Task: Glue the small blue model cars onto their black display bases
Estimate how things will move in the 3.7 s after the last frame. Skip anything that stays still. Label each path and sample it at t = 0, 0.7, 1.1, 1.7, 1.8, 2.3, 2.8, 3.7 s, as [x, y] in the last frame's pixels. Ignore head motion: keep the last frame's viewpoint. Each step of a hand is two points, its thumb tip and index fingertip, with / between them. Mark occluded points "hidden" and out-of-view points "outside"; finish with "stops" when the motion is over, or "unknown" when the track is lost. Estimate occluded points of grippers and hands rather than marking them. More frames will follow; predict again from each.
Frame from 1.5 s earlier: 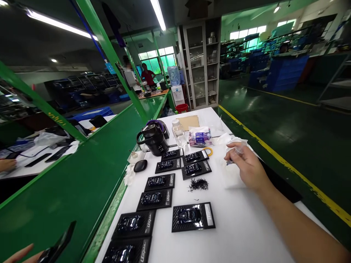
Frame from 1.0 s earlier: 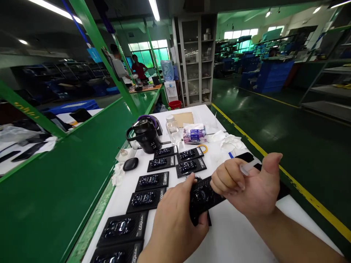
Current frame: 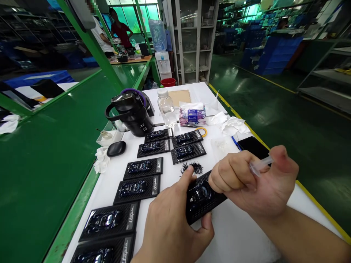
clear glue syringe: [259, 165] [260, 167] [251, 166] [225, 145] [224, 146] [223, 139] stops
blue model car on black base: [202, 196] [203, 197] [201, 194] [196, 254] [193, 252] [190, 243] [185, 247] [184, 221]
left hand: [199, 210]/[192, 169] [198, 210]/[193, 171] [198, 208]/[193, 169] outside/[203, 225] outside/[196, 228] outside/[185, 191] outside/[185, 195] [171, 219]/[178, 223]
right hand: [285, 140]/[261, 187] [284, 142]/[261, 190] [274, 149]/[250, 192] [225, 127]/[226, 134] [217, 133]/[220, 132] [195, 185]/[192, 190] [193, 185]/[193, 190] [185, 218]/[188, 219]

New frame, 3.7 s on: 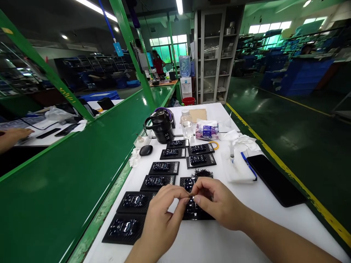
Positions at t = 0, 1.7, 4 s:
tiny black model part: [191, 196] [135, 229] [123, 260]
left hand: [185, 198]/[189, 202] [125, 238]/[132, 236] outside
right hand: [194, 199]/[196, 202] [185, 233]/[176, 226] unknown

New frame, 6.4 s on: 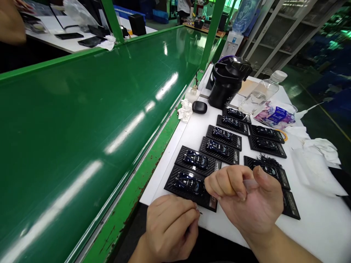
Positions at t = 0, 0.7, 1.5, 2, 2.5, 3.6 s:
clear glue syringe: [250, 184] [244, 186] [326, 167] [346, 161] stops
right hand: [261, 165]/[248, 199] [259, 174]/[238, 206] [348, 150]/[336, 157] [242, 182]/[230, 179] [218, 185]/[210, 166] [209, 184]/[205, 164]

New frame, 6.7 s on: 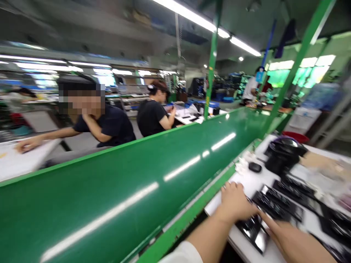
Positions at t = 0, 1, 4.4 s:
blue model car on black base: [255, 205] [255, 205] [225, 152]
left hand: [263, 217]/[246, 196] [254, 203]/[245, 182] [224, 156]/[222, 149]

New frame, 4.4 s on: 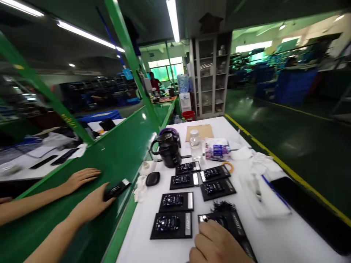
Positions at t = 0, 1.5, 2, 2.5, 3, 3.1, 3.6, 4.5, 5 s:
clear glue syringe: [256, 187] hidden [316, 198] [313, 227] [308, 228] [308, 229] [308, 232] [302, 232] [322, 209]
blue model car on black base: [117, 190] outside outside outside outside outside outside outside outside
left hand: [118, 197]/[114, 186] outside/[199, 243] outside/[194, 250] outside/[216, 250] outside/[216, 249] outside/[217, 251] outside/[216, 248] outside/[213, 247] outside/[154, 232]
right hand: [192, 248]/outside [243, 210]/[245, 222] outside/[315, 208] outside [345, 210]/outside [347, 209]/outside outside [347, 206]/outside [304, 215]/[290, 202]

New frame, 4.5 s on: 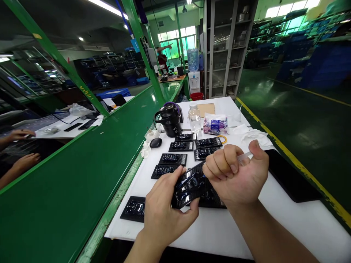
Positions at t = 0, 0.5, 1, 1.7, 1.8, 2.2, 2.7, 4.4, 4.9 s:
clear glue syringe: [243, 157] [261, 142] [245, 155] [246, 146] [246, 146] [246, 146] [246, 146] hidden hidden
blue model car on black base: [190, 186] [157, 183] [143, 188] [151, 187] stops
left hand: [191, 194]/[184, 168] [153, 192]/[149, 167] [139, 196]/[145, 166] [130, 207]/[135, 174] [129, 214]/[131, 177] [137, 210]/[135, 178] [139, 211]/[138, 184] [119, 204]/[122, 202] [120, 207]/[123, 203]
right hand: [270, 131]/[240, 172] [244, 142]/[240, 138] [238, 142]/[241, 144] [226, 165]/[223, 167] [227, 166]/[223, 168] [224, 164]/[222, 166] [223, 162]/[221, 167] unknown

